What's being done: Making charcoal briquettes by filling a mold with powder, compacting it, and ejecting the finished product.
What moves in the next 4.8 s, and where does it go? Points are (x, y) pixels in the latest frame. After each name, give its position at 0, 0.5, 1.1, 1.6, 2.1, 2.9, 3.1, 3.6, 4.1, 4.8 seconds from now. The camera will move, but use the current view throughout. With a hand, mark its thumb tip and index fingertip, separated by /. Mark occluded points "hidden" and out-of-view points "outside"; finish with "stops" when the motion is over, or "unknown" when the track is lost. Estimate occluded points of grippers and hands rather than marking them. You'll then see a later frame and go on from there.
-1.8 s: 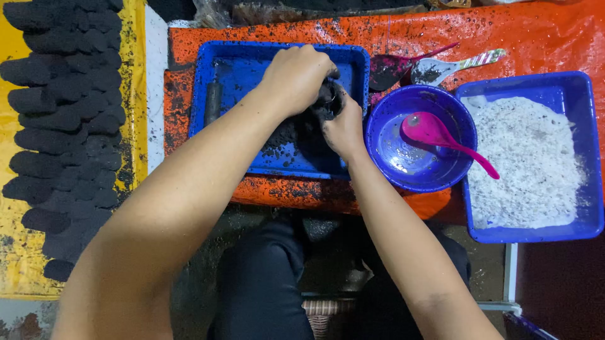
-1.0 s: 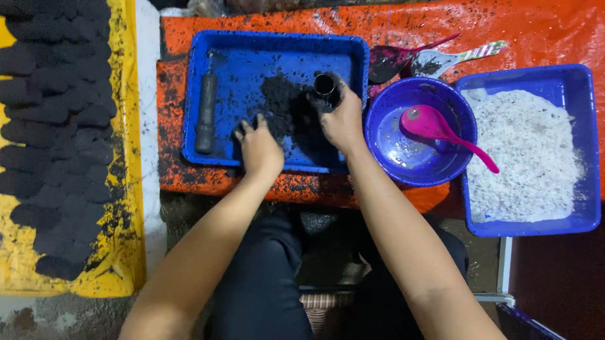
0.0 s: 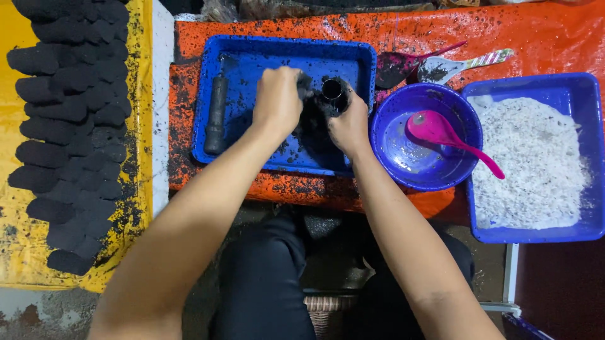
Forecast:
left hand: (291, 92)/(305, 90) (301, 81)/(311, 91) (305, 79)/(318, 86) (303, 76)/(313, 86) (306, 81)/(325, 88) (297, 126)/(302, 102) (300, 119)/(301, 103) (291, 105)/(299, 99) (305, 72)/(322, 79) (307, 74)/(326, 86)

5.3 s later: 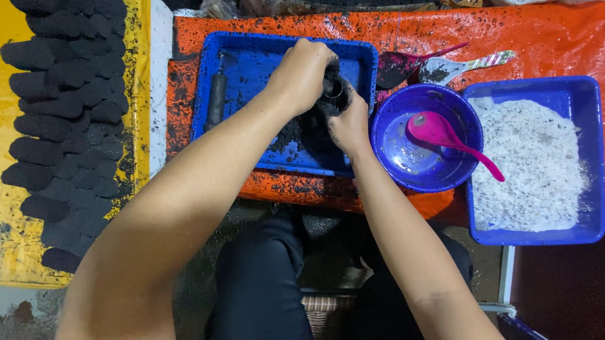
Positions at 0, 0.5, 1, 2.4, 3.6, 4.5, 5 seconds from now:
left hand: (303, 76)/(318, 85) (309, 79)/(322, 89) (316, 84)/(335, 89) (297, 128)/(300, 107) (306, 77)/(324, 87) (301, 93)/(332, 54) (285, 134)/(292, 127)

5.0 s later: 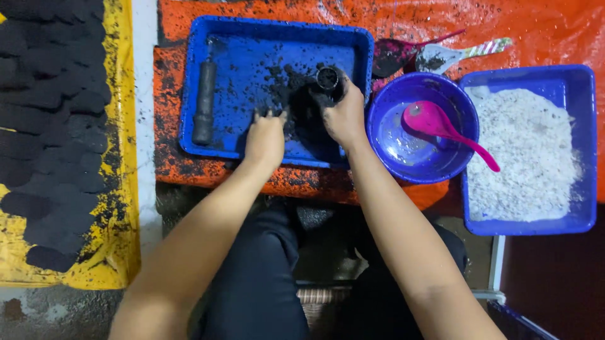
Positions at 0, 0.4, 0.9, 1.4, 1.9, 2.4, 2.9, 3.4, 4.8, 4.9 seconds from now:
left hand: (279, 125)/(286, 118) (258, 109)/(266, 110) (304, 69)/(325, 73) (306, 74)/(327, 86) (299, 67)/(312, 73) (340, 65)/(324, 52) (320, 80)/(311, 73) (317, 64)/(303, 44) (318, 64)/(336, 61) (318, 66)/(335, 63)
right hand: (310, 88)/(319, 75) (314, 91)/(321, 76) (317, 93)/(320, 76) (324, 95)/(321, 81) (323, 95)/(321, 79) (321, 92)/(322, 87) stops

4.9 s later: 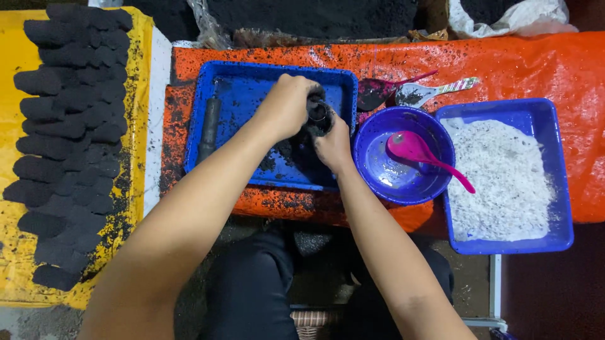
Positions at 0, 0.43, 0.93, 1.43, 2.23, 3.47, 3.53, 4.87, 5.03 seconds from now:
left hand: (306, 102)/(320, 99) (308, 104)/(319, 101) (301, 103)/(318, 93) (288, 143)/(296, 132) (299, 108)/(311, 107) (280, 123)/(294, 96) (282, 140)/(283, 109) (300, 101)/(319, 95) (308, 107)/(314, 110)

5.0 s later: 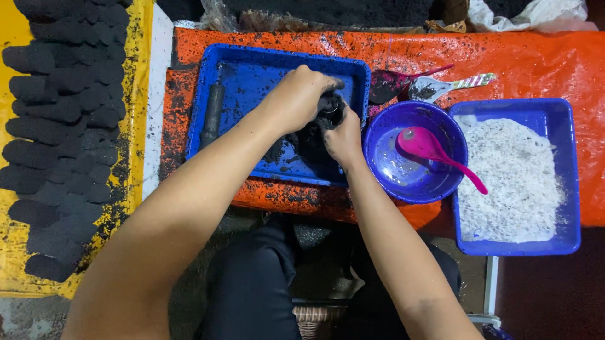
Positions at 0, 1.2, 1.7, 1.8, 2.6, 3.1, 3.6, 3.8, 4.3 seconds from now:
metal cylindrical mold tube: (328, 109) (331, 106) (330, 106) (325, 107) (312, 112) (312, 112) (312, 112) (312, 112) (328, 110)
dark cylindrical plunger rod: (212, 116) (212, 116) (212, 116) (212, 116) (212, 116) (212, 116) (189, 123) (231, 69) (349, 71)
left hand: (321, 97)/(328, 101) (321, 107)/(320, 100) (333, 104)/(329, 101) (340, 111)/(327, 100) (304, 140)/(306, 107) (301, 151)/(296, 131) (309, 152)/(305, 135) (314, 145)/(303, 127) (354, 109)/(332, 85)
right hand: (316, 115)/(321, 105) (323, 111)/(324, 104) (319, 115)/(321, 104) (326, 115)/(324, 102) (336, 117)/(335, 70) (215, 150)/(199, 150) (194, 132)/(188, 132) (244, 86)/(220, 51) (357, 72)/(354, 44)

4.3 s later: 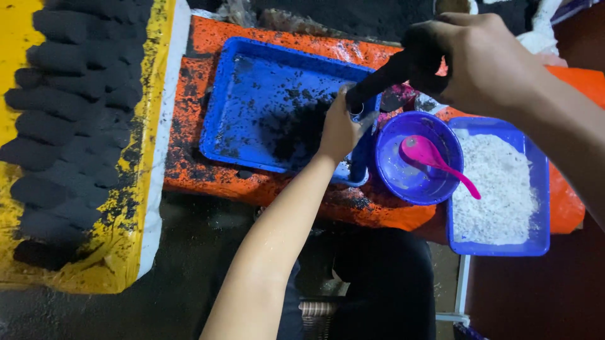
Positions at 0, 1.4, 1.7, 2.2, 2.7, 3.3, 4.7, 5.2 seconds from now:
dark cylindrical plunger rod: (389, 75) (384, 91) (372, 92) (366, 88) (358, 85) (360, 75) stops
left hand: (377, 111)/(358, 88) (373, 110)/(360, 113) (372, 107)/(361, 109) (360, 116)/(354, 116) (364, 108)/(361, 100) (362, 108)/(358, 111) (377, 109)/(368, 93) (371, 102)/(366, 92)
right hand: (408, 75)/(409, 50) (406, 94)/(395, 61) (382, 90)/(380, 69) (358, 61)/(379, 85) (353, 72)/(365, 80) (364, 51)/(374, 80) (360, 69)/(369, 81) (361, 63)/(368, 82)

